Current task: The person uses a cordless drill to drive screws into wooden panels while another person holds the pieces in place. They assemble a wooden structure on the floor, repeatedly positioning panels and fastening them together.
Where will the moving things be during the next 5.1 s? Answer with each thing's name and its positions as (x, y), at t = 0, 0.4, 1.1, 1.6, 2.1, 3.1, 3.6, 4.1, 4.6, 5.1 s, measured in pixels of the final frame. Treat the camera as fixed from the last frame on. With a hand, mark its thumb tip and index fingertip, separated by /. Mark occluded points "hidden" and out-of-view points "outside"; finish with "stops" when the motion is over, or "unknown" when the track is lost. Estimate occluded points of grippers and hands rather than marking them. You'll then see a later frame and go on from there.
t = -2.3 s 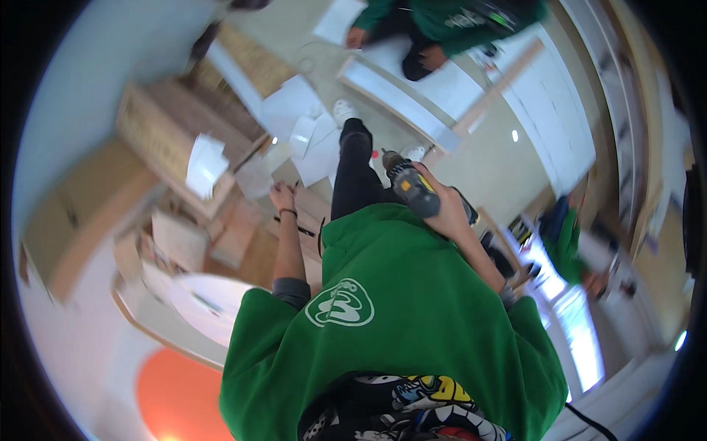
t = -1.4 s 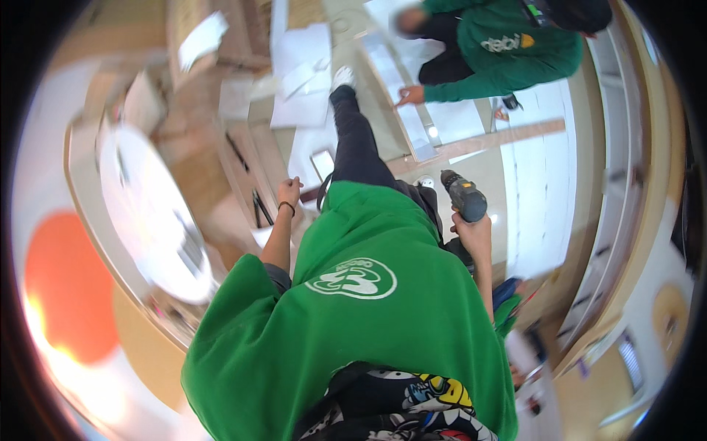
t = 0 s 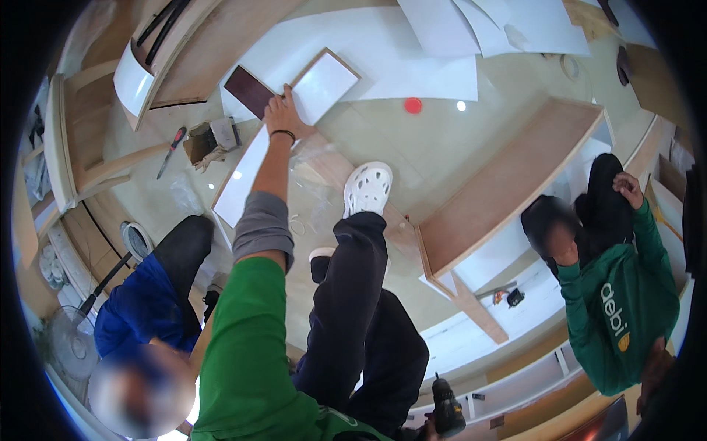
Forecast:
gray and yellow cordless drill: (446, 408) (447, 424) outside outside outside outside outside outside (375, 410) (402, 381)
plywood panel with one white face: (287, 127) (245, 121) (540, 201) (648, 236) (523, 206) stops
left hand: (312, 128)/(284, 84) (257, 159)/(192, 95) unknown
right hand: (428, 418)/(432, 408) (429, 436)/(433, 428) outside outside outside outside outside outside (376, 414)/(385, 399) (401, 375)/(410, 367)

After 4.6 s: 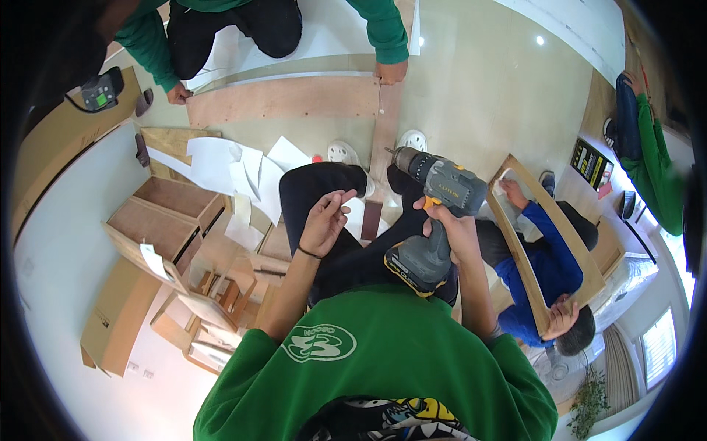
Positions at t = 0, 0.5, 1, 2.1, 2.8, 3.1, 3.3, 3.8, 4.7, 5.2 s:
gray and yellow cordless drill: (447, 193) (452, 131) (436, 151) (425, 172) (437, 152) (436, 158) (434, 157) (436, 171) (435, 116) (430, 112)
small dark screw: hidden hidden (351, 105) (373, 114) (380, 111) (381, 116) (384, 112) (394, 130) (381, 86) (379, 81)
left hand: (335, 195)/(342, 191) (345, 118)/(340, 106) (349, 106)/(354, 100) (365, 111)/(373, 111) (376, 111)/(383, 112) (379, 115)/(388, 117) (384, 112)/(393, 116) (395, 128)/(404, 134) (384, 84)/(395, 86) (382, 82)/(398, 73)
right hand: (433, 208)/(428, 192) (436, 146)/(432, 133) (421, 167)/(420, 141) (413, 183)/(421, 149) (431, 172)/(429, 135) (428, 176)/(430, 140) (425, 175)/(432, 141) (428, 188)/(432, 155) (428, 133)/(427, 118) (421, 128)/(422, 119)

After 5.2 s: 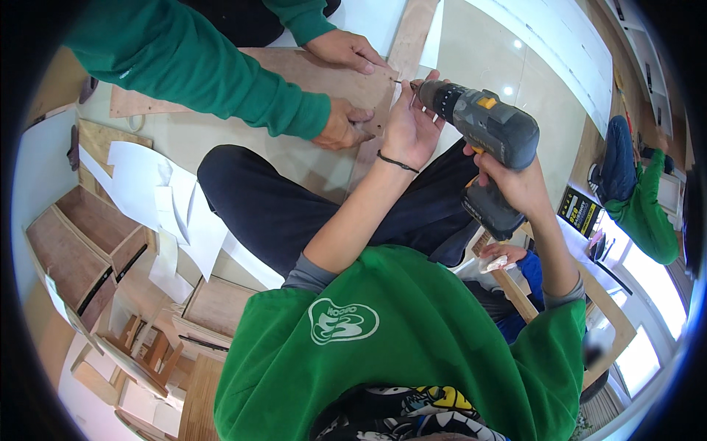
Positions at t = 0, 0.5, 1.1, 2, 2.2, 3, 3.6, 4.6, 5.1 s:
gray and yellow cordless drill: (494, 132) (497, 149) (488, 118) (482, 108) (482, 109) (462, 74) (452, 69) (450, 73) (446, 71)
left hand: (402, 83)/(428, 75) (407, 89)/(429, 91) (400, 82)/(420, 70) (398, 77)/(416, 69) (399, 78)/(416, 70) (394, 77)/(410, 69) (353, 30)/(378, 17) (439, 6)/(454, 22) (439, 6)/(452, 26)
right hand: (476, 156)/(474, 142) (479, 169)/(477, 154) (471, 142)/(473, 135) (470, 136)/(472, 131) (470, 136)/(471, 130) (459, 101)/(463, 102) (442, 91)/(433, 85) (430, 98)/(436, 93) (431, 98)/(444, 90)

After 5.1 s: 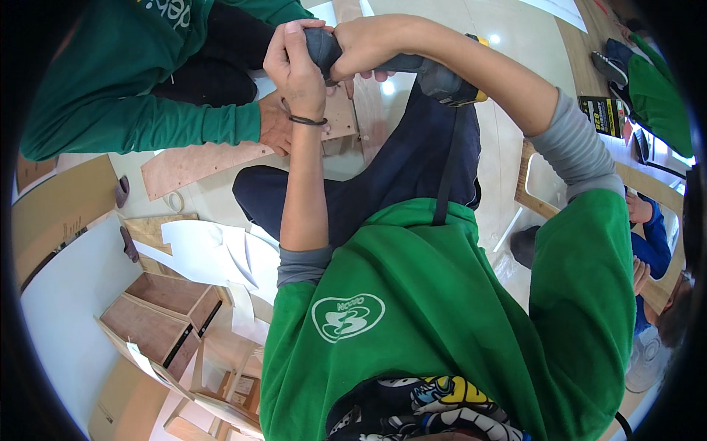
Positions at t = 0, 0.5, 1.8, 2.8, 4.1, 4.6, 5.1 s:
gray and yellow cordless drill: (337, 55) (338, 53) (338, 59) (336, 61) (337, 63) (501, 112) (478, 122)
left hand: (292, 24)/(319, 25) (290, 24)/(318, 23) (291, 35)/(321, 30) (291, 41)/(316, 35) (297, 47)/(318, 37) (352, 120)/(338, 105) (343, 138)/(355, 127)
right hand: (337, 80)/(356, 68) (338, 79)/(358, 69) (336, 86)/(358, 78) (348, 83)/(350, 81) (351, 85)/(355, 80) (490, 136)/(478, 113) (468, 143)/(459, 131)

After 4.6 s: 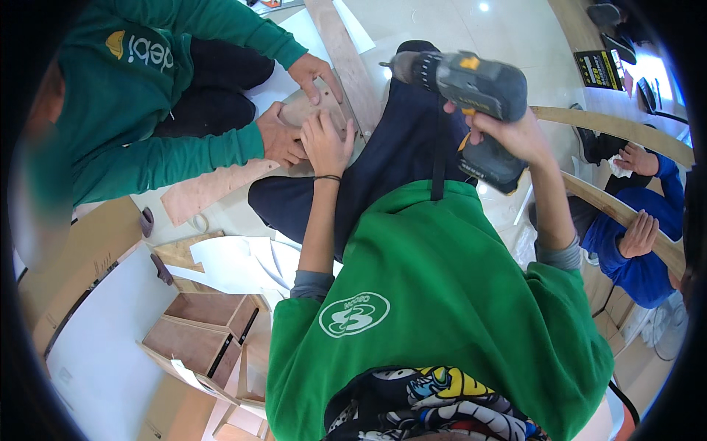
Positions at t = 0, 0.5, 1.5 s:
gray and yellow cordless drill: (477, 90) (461, 103) (471, 117)
left hand: (346, 122)/(329, 111) (342, 140)/(350, 127) (347, 140)/(352, 133)
right hand: (469, 117)/(455, 95) (454, 126)/(444, 115) (469, 129)/(452, 119)

